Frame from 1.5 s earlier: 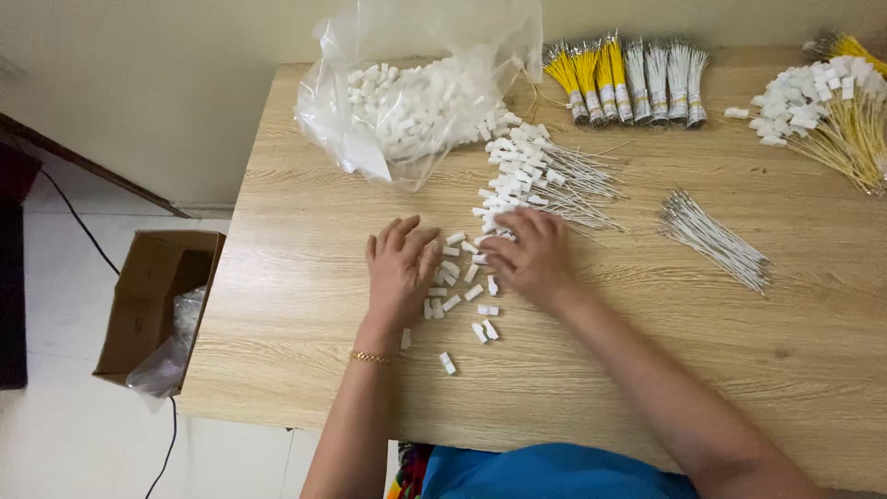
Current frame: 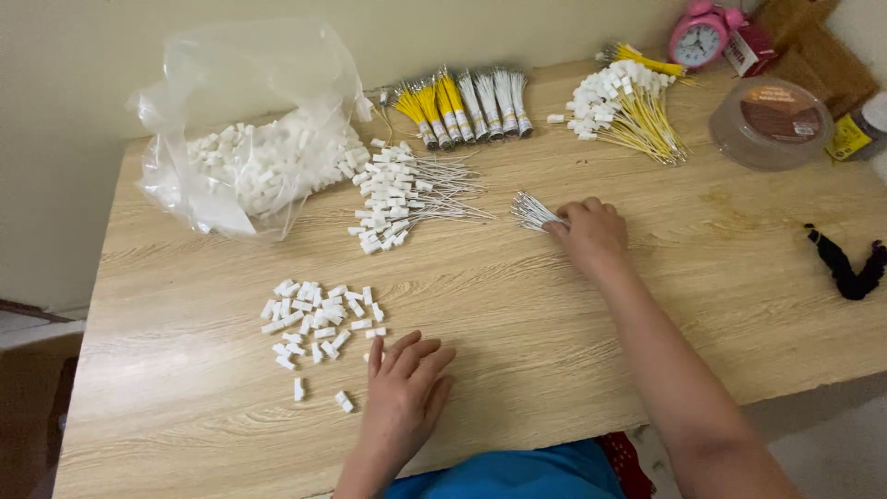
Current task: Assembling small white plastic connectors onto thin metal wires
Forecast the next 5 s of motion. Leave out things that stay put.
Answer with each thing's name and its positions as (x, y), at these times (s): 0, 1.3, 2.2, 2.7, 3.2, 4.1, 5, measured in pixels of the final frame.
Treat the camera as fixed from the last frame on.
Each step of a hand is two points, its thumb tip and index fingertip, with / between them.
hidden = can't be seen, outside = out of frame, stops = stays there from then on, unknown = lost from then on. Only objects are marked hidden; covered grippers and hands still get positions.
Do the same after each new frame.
small bunch of thin white wires: (543, 212) (574, 195) (586, 215) (467, 294) (455, 300) (442, 282) (430, 293)
white plastic connector: (344, 402) (344, 402) (344, 402) (344, 402) (342, 400) (397, 284) (400, 297)
left hand: (449, 377)/(452, 352) (576, 279)/(567, 224) (528, 230)/(512, 194) (436, 313)/(434, 287) (363, 404)/(338, 383) (391, 288)/(391, 277) (397, 295)/(392, 288)
right hand: (546, 222)/(560, 212) (574, 202)/(574, 209) (589, 218)/(582, 236) (477, 301)/(471, 311) (440, 310)/(441, 309) (423, 287)/(426, 287) (420, 300)/(420, 294)

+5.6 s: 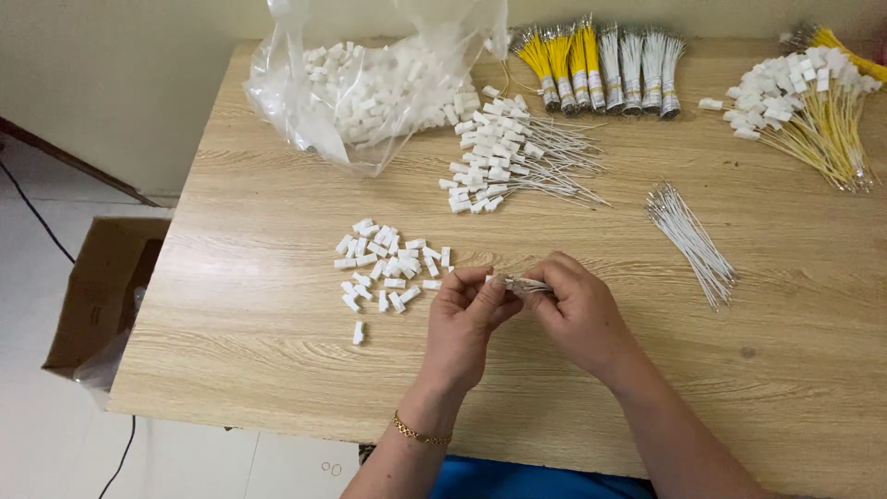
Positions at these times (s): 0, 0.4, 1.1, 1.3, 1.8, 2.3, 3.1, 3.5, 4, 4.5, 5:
small bunch of thin white wires: (528, 286) (526, 287) (538, 248) (531, 240) (527, 255) (545, 262) (547, 268) (545, 267) (533, 267) (513, 271) (515, 267)
white plastic connector: (496, 281) (488, 283) (510, 247) stops
left hand: (498, 279)/(491, 273) (490, 279)/(484, 273) (450, 257)/(434, 253) (448, 256)/(440, 249) (507, 263)/(508, 248) (510, 261)/(516, 253) (478, 251)/(484, 248) (482, 254)/(484, 252) (489, 251)/(490, 251) (474, 252)/(476, 255) (472, 253)/(472, 255)
right hand: (522, 288)/(524, 290) (513, 293)/(513, 288) (534, 258)/(538, 244) (529, 249)/(530, 235) (528, 260)/(523, 271) (526, 268)/(528, 263) (526, 275)/(528, 273) (524, 274)/(526, 274) (522, 276)/(524, 272) (507, 271)/(509, 271) (504, 269)/(504, 269)

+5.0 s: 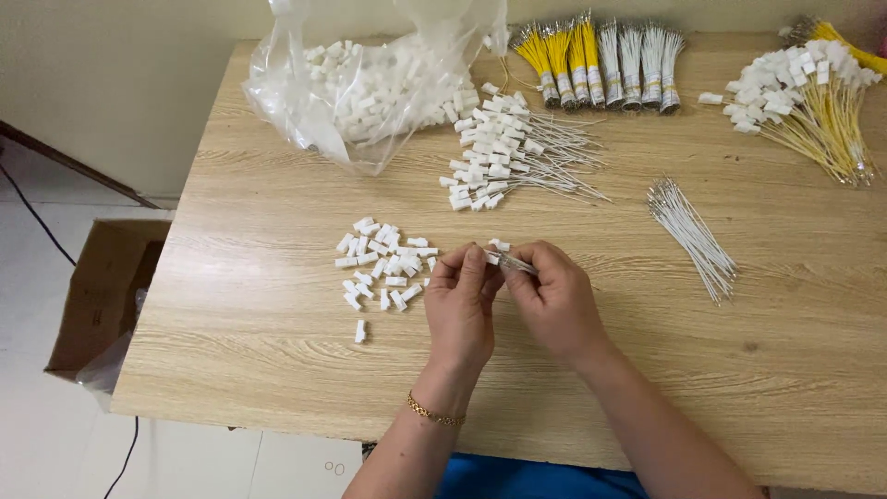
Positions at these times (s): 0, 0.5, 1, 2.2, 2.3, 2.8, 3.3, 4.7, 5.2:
small bunch of thin white wires: (517, 263) (516, 265) (544, 225) (552, 272) (551, 272) (550, 274) (548, 276) (533, 275) (526, 282)
left hand: (473, 250)/(474, 252) (480, 249)/(478, 248) (454, 308)/(443, 287) (492, 276)/(495, 251) (492, 277)/(489, 249) (498, 284)/(497, 264) (495, 284)/(494, 265) (498, 287)/(499, 273) (493, 291)/(493, 276)
right hand: (506, 266)/(506, 266) (504, 269)/(507, 264) (542, 228)/(537, 228) (534, 275)/(528, 281) (535, 278)/(530, 288) (536, 283)/(534, 293) (532, 287)/(534, 290) (523, 284)/(521, 283) (517, 289)/(521, 288)

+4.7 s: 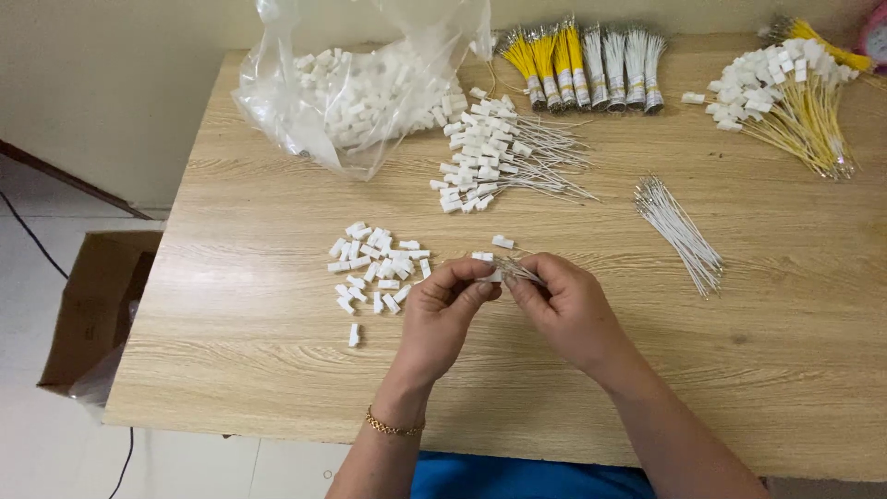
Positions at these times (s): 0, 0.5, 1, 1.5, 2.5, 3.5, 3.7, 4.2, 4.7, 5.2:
small bunch of thin white wires: (521, 272) (515, 279) (516, 277) (520, 261) (538, 266) (531, 279) (537, 277) (538, 279) (535, 281) (530, 284)
white plastic connector: (489, 276) (488, 282) (487, 282) (490, 269) (489, 244) stops
white plastic connector: hidden hidden hidden hidden hidden (496, 296) (497, 283) (486, 279) (483, 286) (488, 292)
left hand: (489, 286)/(489, 271) (483, 290)/(484, 275) (486, 288)/(487, 273) (466, 282)/(464, 256) (422, 327)/(431, 322) (490, 281)/(496, 279) (491, 283)/(492, 268) (494, 291)/(481, 259) (497, 294)/(489, 268) (493, 294)/(498, 275)

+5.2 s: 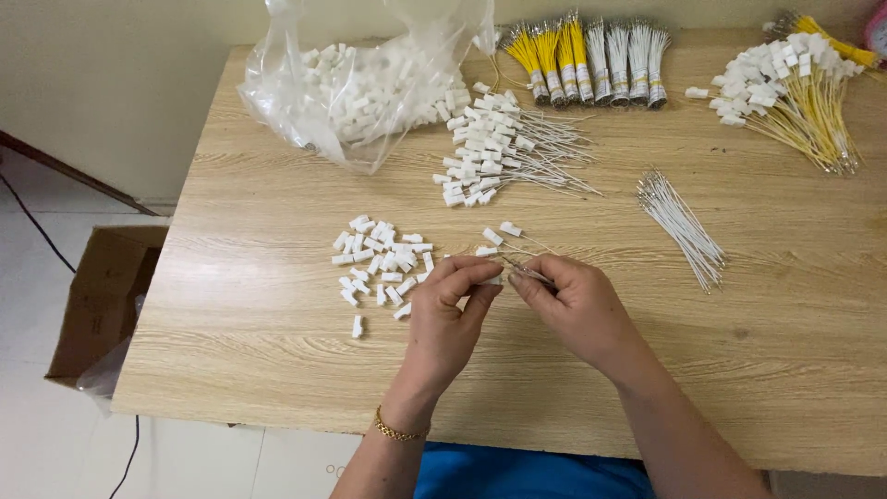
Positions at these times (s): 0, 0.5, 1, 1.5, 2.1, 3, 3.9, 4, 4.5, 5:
small bunch of thin white wires: (532, 274) (536, 275) (534, 272) (521, 279) (561, 255) (539, 270) (548, 272) (549, 269) (543, 270) (543, 274)
white plastic connector: (491, 280) (488, 277) (493, 283) (492, 284) (507, 272) (516, 261) stops
white plastic connector: (442, 260) (442, 260) (442, 260) (442, 260) (442, 260) (449, 264) (494, 266) (493, 265) (498, 271) (500, 275)
left hand: (495, 283)/(500, 265) (494, 282)/(497, 262) (500, 286)/(505, 268) (502, 290)/(498, 272) (516, 278)/(514, 265) (461, 275)/(442, 265) (488, 270)/(490, 255) (486, 267)/(488, 256) (492, 276)/(494, 259) (490, 276)/(496, 260)
right hand: (518, 278)/(518, 285) (522, 285)/(523, 289) (520, 280)/(518, 285) (511, 289)/(511, 283) (564, 247)/(553, 253) (519, 273)/(517, 268) (521, 273)/(519, 267) (524, 271)/(521, 274) (525, 272)/(525, 283) (528, 276)/(528, 285)

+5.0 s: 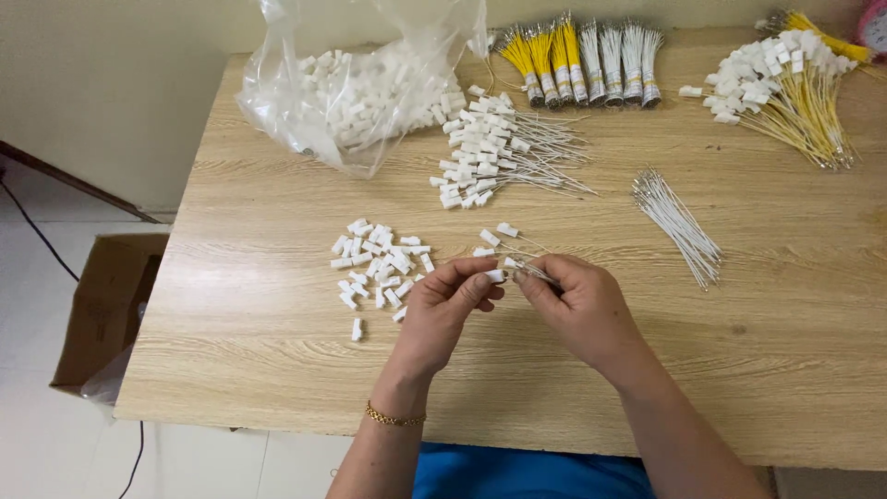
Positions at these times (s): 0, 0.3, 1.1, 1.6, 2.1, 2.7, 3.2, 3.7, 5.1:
small bunch of thin white wires: (538, 274) (531, 275) (529, 272) (629, 216) (532, 259) (535, 274) (544, 272) (538, 278) (529, 278)
left hand: (485, 277)/(491, 262) (492, 284)/(493, 268) (506, 281)/(509, 269) (450, 266)/(439, 248) (422, 255)/(418, 252) (493, 274)/(495, 250) (492, 271)/(496, 255) (478, 262)/(484, 250) (495, 270)/(492, 277)
right hand: (523, 277)/(523, 286) (519, 281)/(520, 288) (524, 287)/(522, 282) (625, 220)/(610, 224) (530, 270)/(526, 267) (514, 278)/(517, 280) (519, 273)/(519, 273) (519, 278)/(517, 288) (515, 284)/(519, 294)

